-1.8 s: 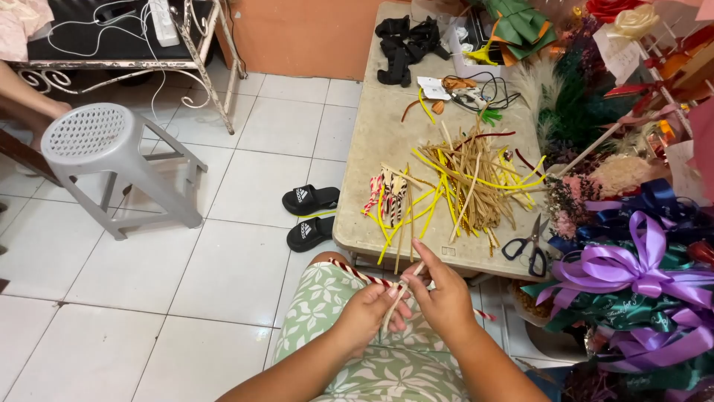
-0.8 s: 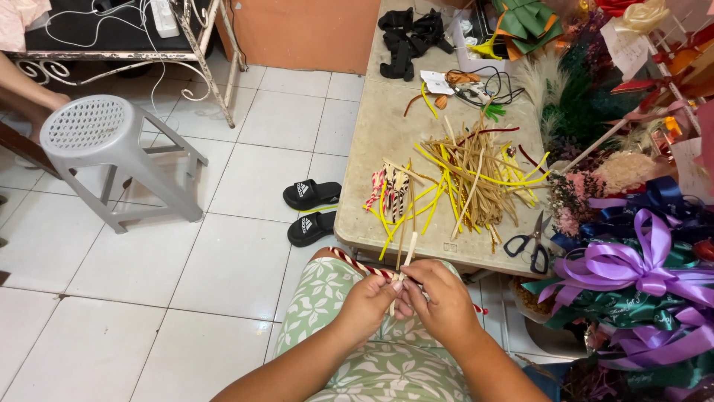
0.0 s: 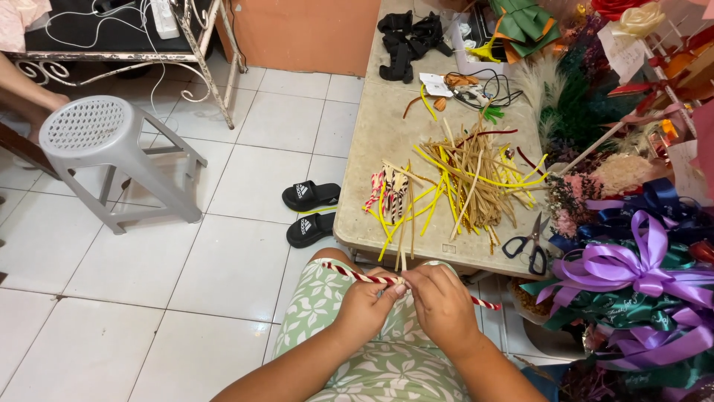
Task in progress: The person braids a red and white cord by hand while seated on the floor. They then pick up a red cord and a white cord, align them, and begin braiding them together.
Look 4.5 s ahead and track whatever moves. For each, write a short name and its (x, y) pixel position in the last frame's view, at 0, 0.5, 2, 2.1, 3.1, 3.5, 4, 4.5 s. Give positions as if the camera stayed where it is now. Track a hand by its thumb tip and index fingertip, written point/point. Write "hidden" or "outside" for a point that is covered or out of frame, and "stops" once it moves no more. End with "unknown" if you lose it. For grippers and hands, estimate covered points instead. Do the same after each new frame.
red and white twisted pipe cleaner: (399, 281) (398, 281) (394, 289) (395, 287) (392, 287) (388, 293) (384, 286) (374, 273)
cream pipe cleaner: (402, 277) (397, 283) (393, 289) (394, 288) (389, 286) (383, 289) (379, 285) (366, 274)
cream pipe cleaner: (403, 172) (403, 172) (403, 172) (403, 172) (403, 172) (429, 158) (435, 177) (425, 188)
left hand: (401, 286)/(407, 288) (397, 284)/(398, 279) (393, 289)/(393, 286) (396, 288)/(394, 284) (391, 289)/(393, 307) (385, 290)/(387, 308) (382, 286)/(392, 299) (372, 276)/(380, 287)
right hand: (412, 281)/(406, 272) (406, 288)/(400, 283) (404, 287)/(399, 288) (404, 287)/(400, 291) (434, 214)/(442, 198) (440, 214)/(444, 203) (448, 226)/(455, 211) (448, 232)/(446, 232)

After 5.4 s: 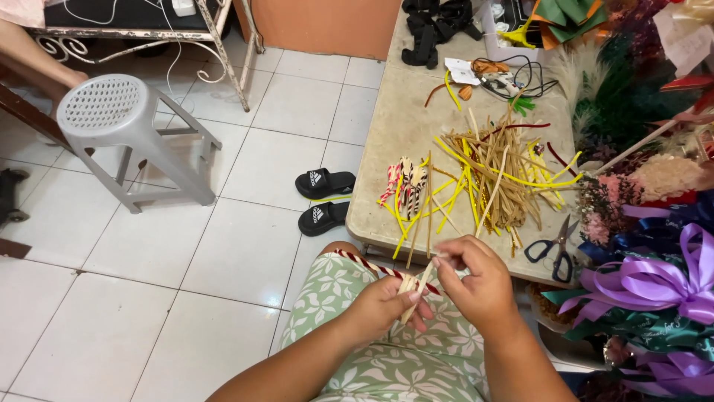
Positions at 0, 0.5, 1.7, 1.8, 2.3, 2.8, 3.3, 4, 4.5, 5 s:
red and white twisted pipe cleaner: (411, 280) (409, 274) (410, 283) (412, 286) (408, 279) (409, 282) (411, 284) (398, 282) (390, 278) (373, 261)
cream pipe cleaner: (421, 287) (425, 267) (418, 275) (419, 280) (420, 295) (423, 272) (416, 278) hidden hidden hidden
left hand: (419, 295)/(426, 299) (421, 285)/(431, 297) (415, 292)/(397, 304) (414, 292)/(395, 307) (413, 286)/(415, 295) (420, 291)/(418, 305) (416, 293)/(401, 303) (401, 288)/(410, 295) (394, 283)/(402, 294) (375, 264)/(386, 272)
right hand: (439, 261)/(436, 251) (427, 279)/(413, 266) (428, 287)/(426, 285) (426, 287)/(425, 291) (422, 295)/(421, 293) (425, 284)/(427, 277) (425, 286)/(420, 285) (440, 251)/(436, 240) (460, 243)/(463, 239) (496, 226)/(491, 218)

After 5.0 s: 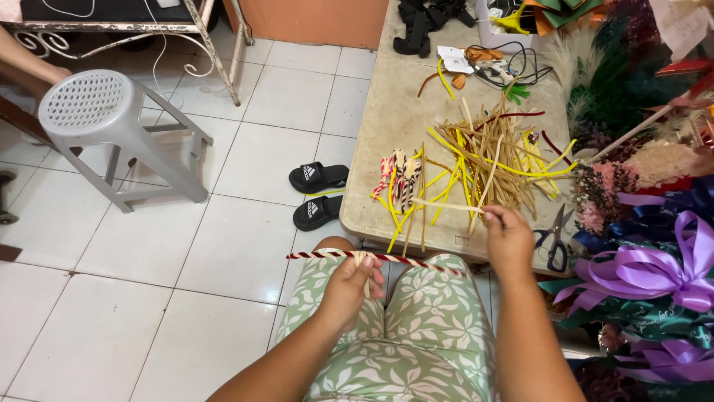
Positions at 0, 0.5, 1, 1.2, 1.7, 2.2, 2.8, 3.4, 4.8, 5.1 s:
red and white twisted pipe cleaner: (366, 256) (392, 275) (399, 277) (400, 278) (398, 273) (397, 274) (403, 285) (398, 279) (404, 276) (407, 281)
cream pipe cleaner: (450, 205) (415, 287) (412, 272) (412, 272) (407, 266) (406, 271) (408, 306) (410, 312) hidden hidden
left hand: (368, 259)/(380, 266) (400, 277)/(413, 290) (415, 289)/(428, 296) (416, 294)/(429, 295) (407, 281)/(415, 298) (408, 283)/(415, 301) (405, 291)/(397, 305) (406, 287)/(411, 290) (413, 301)/(420, 309) (417, 306)/(424, 318)
right hand: (490, 217)/(485, 209) (452, 262)/(438, 252) (413, 276)/(405, 261) (410, 275)/(405, 260) (417, 282)/(404, 262) (415, 280)/(412, 272) (417, 287)/(416, 296) (411, 296)/(409, 291) (419, 280)/(413, 278) (411, 284)/(411, 285)

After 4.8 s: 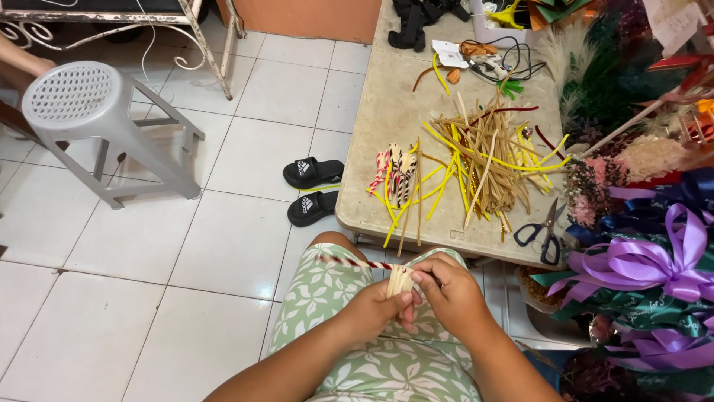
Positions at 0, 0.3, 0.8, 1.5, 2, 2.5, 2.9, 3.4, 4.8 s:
red and white twisted pipe cleaner: (402, 270) (404, 275) (402, 296) (405, 285) (410, 292) (394, 277) (396, 277) (396, 272) (387, 261)
left hand: (410, 295)/(417, 302) (414, 300)/(421, 311) (420, 313)/(426, 331) (415, 296)/(412, 314) (420, 307)/(419, 327) (402, 285)/(405, 308) (405, 286)/(411, 308) (407, 281)/(401, 301) (402, 266)/(418, 260)
right hand: (417, 273)/(411, 272) (409, 278)/(408, 279) (404, 291)/(407, 300) (419, 286)/(419, 288) (421, 292)/(420, 294) (419, 277)/(414, 267) (415, 283)/(413, 280) (417, 281)/(413, 277) (403, 276)/(399, 290)

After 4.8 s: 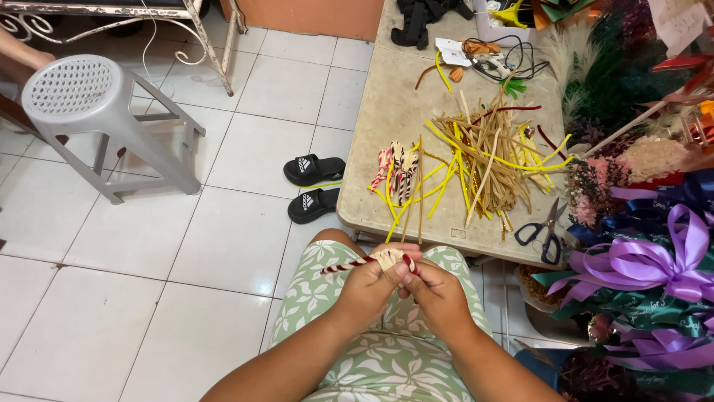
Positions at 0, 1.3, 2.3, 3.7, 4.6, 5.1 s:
red and white twisted pipe cleaner: (388, 258) (396, 260) (401, 257) (388, 262) (391, 261) (405, 261)
left hand: (403, 264)/(419, 258) (403, 267)/(424, 262) (396, 265)/(393, 276) (401, 257)/(418, 267) (403, 265)/(413, 252) (346, 239)/(356, 232)
right hand: (404, 273)/(399, 287) (399, 286)/(393, 295) (399, 282)/(400, 287) (407, 276)/(397, 258) (402, 280)/(390, 291) (413, 277)/(402, 288)

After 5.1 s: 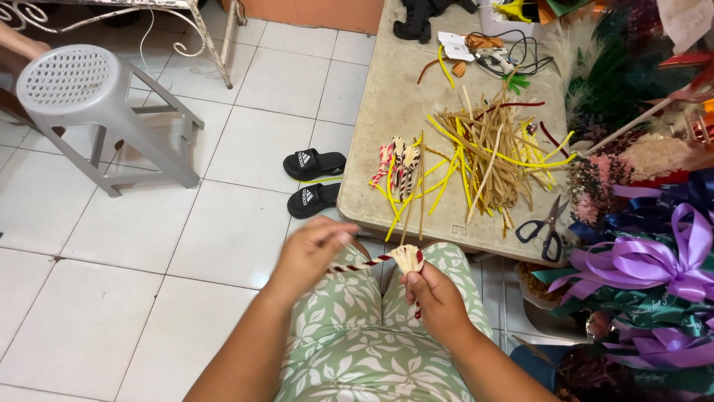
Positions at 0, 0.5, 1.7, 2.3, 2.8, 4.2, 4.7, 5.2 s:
red and white twisted pipe cleaner: (406, 257) (406, 262) (392, 256) (403, 255) (391, 260) (405, 304) (405, 315) (417, 288)
left hand: (347, 235)/(357, 228) (400, 270)/(405, 259) (402, 258)/(418, 265) (388, 253)/(398, 238) (397, 255)/(397, 259) (419, 301)/(417, 311) (420, 307)/(419, 311) (424, 292)/(426, 299)
right hand: (413, 273)/(403, 284) (406, 277)/(394, 278) (401, 277)/(400, 299) (409, 272)/(401, 286) (409, 276)/(402, 290) (417, 299)/(413, 286) (419, 296)/(421, 296) (453, 262)/(458, 243)

